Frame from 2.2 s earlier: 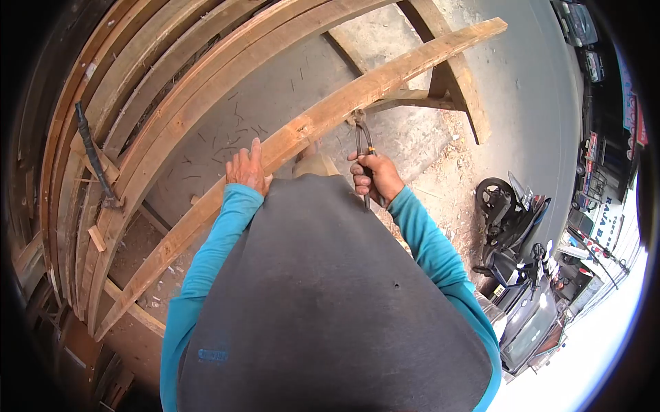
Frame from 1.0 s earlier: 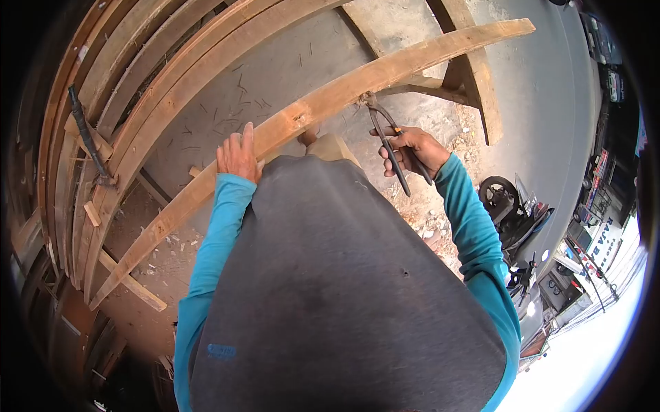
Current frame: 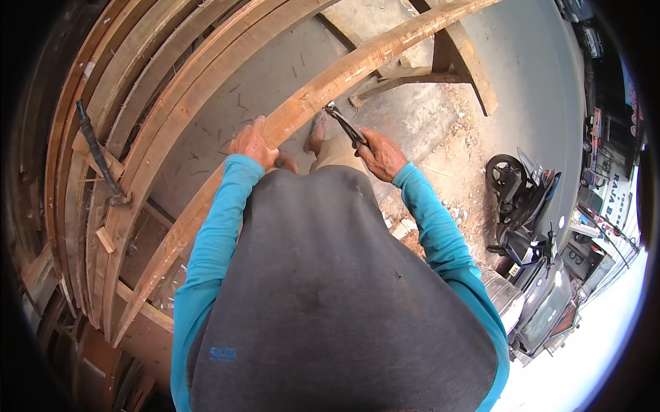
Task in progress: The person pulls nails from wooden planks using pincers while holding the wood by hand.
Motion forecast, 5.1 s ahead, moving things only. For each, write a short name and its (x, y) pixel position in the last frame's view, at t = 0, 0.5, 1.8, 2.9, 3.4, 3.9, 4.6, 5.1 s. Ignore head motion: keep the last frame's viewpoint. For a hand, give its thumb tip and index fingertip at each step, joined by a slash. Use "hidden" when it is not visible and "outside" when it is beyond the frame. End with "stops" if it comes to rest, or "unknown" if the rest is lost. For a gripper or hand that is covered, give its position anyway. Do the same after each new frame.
long wooden plank: (294, 111) (310, 105) (310, 101) (316, 95) (294, 104) (313, 94) (313, 102) (301, 95)
metal pincers: (350, 129) (388, 114) (392, 106) (362, 104) (359, 128) (402, 104) (417, 94) (373, 103)
right hand: (361, 141)/(360, 130) (397, 120)/(388, 116) (397, 110)/(383, 104) (353, 108)/(352, 107) (358, 139)/(350, 134) (411, 113)/(399, 106) (419, 93)/(407, 97) (375, 112)/(365, 108)

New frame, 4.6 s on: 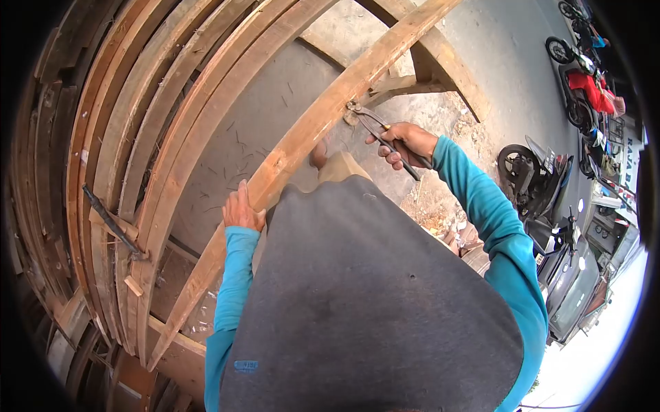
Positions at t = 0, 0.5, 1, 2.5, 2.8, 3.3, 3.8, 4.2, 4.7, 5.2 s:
long wooden plank: (288, 156) (274, 153) (296, 133) (302, 136) (309, 132) (310, 130) (310, 128) stops
metal pincers: (383, 137) (341, 152) (394, 119) (390, 125) (401, 120) (373, 125) (403, 110) (414, 102) (407, 89) (410, 88)
left hand: (262, 212)/(244, 180) (258, 205)/(247, 177) (274, 184)/(264, 153) (279, 191)/(261, 158) stops
right hand: (384, 136)/(373, 143) (343, 163)/(335, 158) (401, 124)/(388, 118) (398, 131)/(386, 123) (408, 118)/(390, 118) (362, 135)/(358, 138) (408, 113)/(397, 108) (415, 105)/(411, 109) (416, 105)/(417, 99) (418, 100)/(422, 97)

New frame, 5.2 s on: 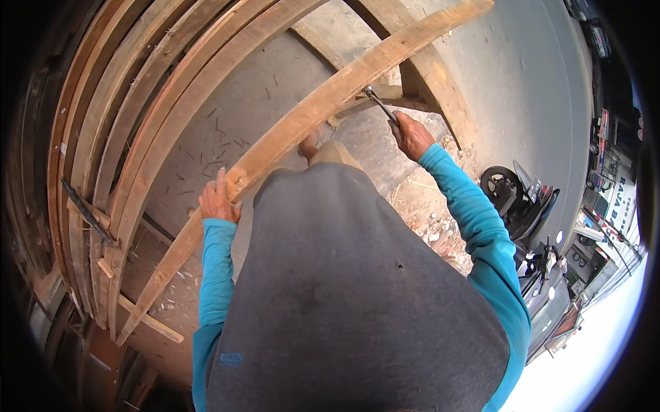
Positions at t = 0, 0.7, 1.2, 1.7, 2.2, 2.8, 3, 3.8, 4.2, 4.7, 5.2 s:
long wooden plank: (278, 141) (273, 139) (273, 139) (267, 140) (276, 138) (295, 110) (297, 106) (266, 121) (266, 128) (267, 126) (260, 130)
metal pincers: (386, 110) (397, 124) (356, 130) (373, 142) (389, 129) (374, 136) (366, 136) (365, 167) (341, 212) (350, 208) (376, 223)
left hand: (238, 204)/(223, 167) (235, 203)/(221, 168) (234, 201)/(221, 166) (235, 201)/(226, 167) (237, 204)/(223, 170) (232, 204)/(220, 169) (231, 203)/(218, 168) (224, 191)/(224, 168) (226, 193)/(221, 169) stops
right hand: (392, 125)/(398, 122) (390, 120)/(387, 127) (348, 132)/(341, 135) (375, 150)/(363, 139) (393, 131)/(379, 121) (372, 136)/(362, 136) (363, 135)/(356, 139) (363, 177)/(364, 174) (338, 222)/(337, 221) (348, 217)/(350, 216) (372, 230)/(373, 230)

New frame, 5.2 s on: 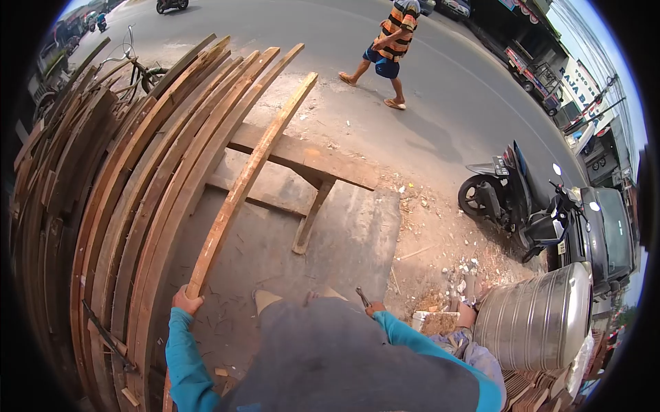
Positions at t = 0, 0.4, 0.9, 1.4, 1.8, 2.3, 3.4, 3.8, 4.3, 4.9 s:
long wooden plank: (209, 250) (211, 247) (211, 251) (210, 251) (209, 243) (222, 235) (227, 236) stops
metal pincers: (364, 300) (353, 301) (321, 270) (304, 244) (311, 243) (284, 211) (257, 197) (262, 212) (275, 192) (273, 187)
left hand: (202, 299)/(191, 288) (203, 299)/(194, 289) (202, 298)/(194, 289) (196, 291)/(188, 283) (206, 257)/(195, 250) (216, 264)/(209, 251) (222, 271)/(203, 250) stops
right hand: (363, 307)/(367, 309) (353, 309)/(356, 309) (322, 281)/(329, 280) (300, 253)/(309, 254) (307, 253)/(314, 257) (284, 212)/(281, 211) (263, 202)/(264, 202) (267, 218)/(268, 210) (281, 193)/(279, 192) (273, 193)/(271, 199)

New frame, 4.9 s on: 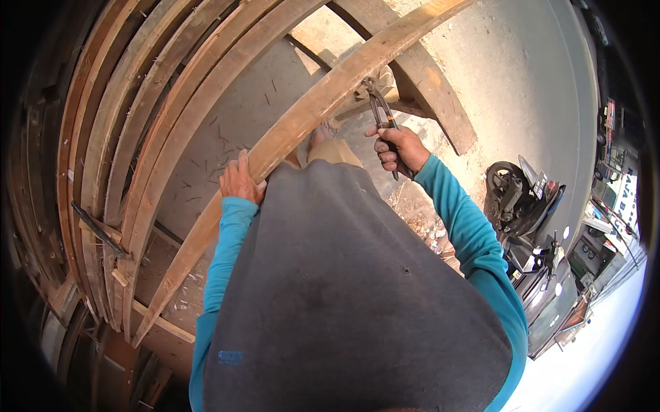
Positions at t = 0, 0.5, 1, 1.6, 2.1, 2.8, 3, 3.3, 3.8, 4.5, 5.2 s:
long wooden plank: (284, 135) (278, 134) (283, 133) (285, 134) (284, 135) (287, 136) (287, 135) (288, 136) (224, 203) (234, 195) (254, 171)
metal pincers: (385, 122) (354, 126) (388, 118) (380, 126) (381, 120) (405, 102) (410, 100) (401, 101) (389, 120) (321, 176) (341, 166)
left hand: (261, 182)/(244, 150) (256, 177)/(245, 146) (259, 181)/(243, 148) (260, 182)/(245, 150) (260, 183)/(244, 149) (262, 184)/(243, 150) (262, 184)/(243, 150) (262, 184)/(243, 149) (262, 182)/(242, 157) (223, 229)/(210, 205) (222, 229)/(210, 206)
right hand: (382, 132)/(373, 134) (350, 140)/(347, 133) (403, 130)/(384, 117) (374, 128)/(368, 135) (381, 133)/(376, 115) (410, 105)/(407, 110) (414, 104)/(412, 109) (404, 114)/(409, 111) (390, 131)/(385, 122) (320, 191)/(326, 184) (346, 181)/(339, 158)

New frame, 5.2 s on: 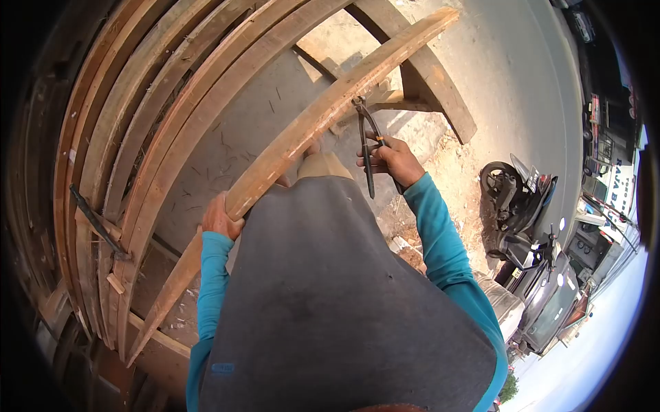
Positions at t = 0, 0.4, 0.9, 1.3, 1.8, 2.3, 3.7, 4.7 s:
long wooden plank: (277, 157) (286, 152) (272, 166) (273, 155) (274, 155) (278, 156) (298, 135) (300, 137)
metal pincers: (372, 141) (383, 135) (352, 142) (348, 150) (370, 152) (383, 137) (387, 140) (398, 123)
left hand: (241, 218)/(229, 193) (242, 221)/(225, 193) (242, 223)/(225, 197) (238, 217)/(228, 190) (239, 218)/(229, 194) (241, 220)/(226, 194) (275, 185)/(261, 150) (271, 187)/(258, 149)
right hand: (379, 153)/(367, 136) (393, 135)/(377, 128) (343, 149)/(341, 151) (343, 160)/(336, 159) (376, 163)/(366, 148) (397, 139)/(378, 133) (392, 156)/(381, 139) (413, 126)/(392, 122)

